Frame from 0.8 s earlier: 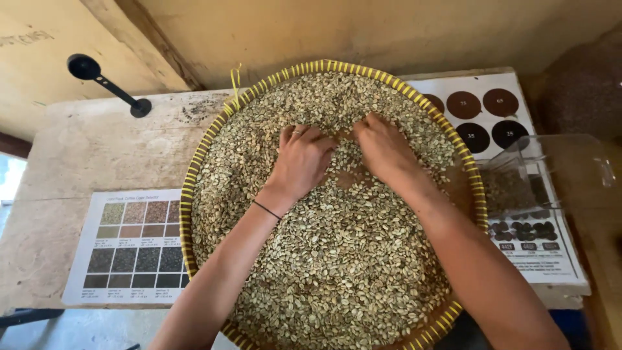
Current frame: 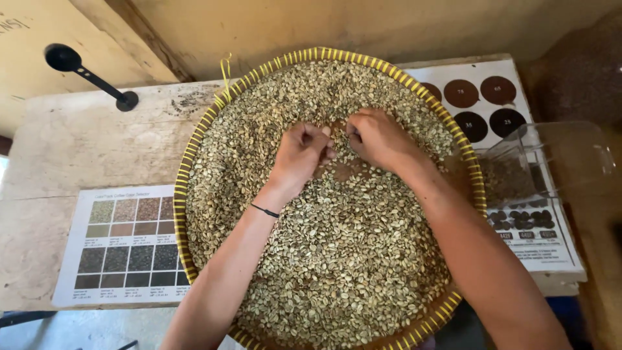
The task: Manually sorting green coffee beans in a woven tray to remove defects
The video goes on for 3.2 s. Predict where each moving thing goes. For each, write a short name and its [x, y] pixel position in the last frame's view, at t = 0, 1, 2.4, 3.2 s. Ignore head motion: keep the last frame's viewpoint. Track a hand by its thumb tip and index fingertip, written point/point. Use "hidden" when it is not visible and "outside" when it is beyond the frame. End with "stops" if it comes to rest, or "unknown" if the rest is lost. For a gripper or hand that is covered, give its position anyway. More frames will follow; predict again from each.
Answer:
green coffee beans: [330, 194] [324, 198] [318, 198] [314, 199]
left hand: [327, 128]/[328, 139] [291, 118]/[302, 130] [271, 105]/[277, 135] [279, 136]/[289, 144]
right hand: [354, 144]/[359, 143] [378, 123]/[371, 121] [305, 166]/[308, 128] [326, 208]/[326, 210]

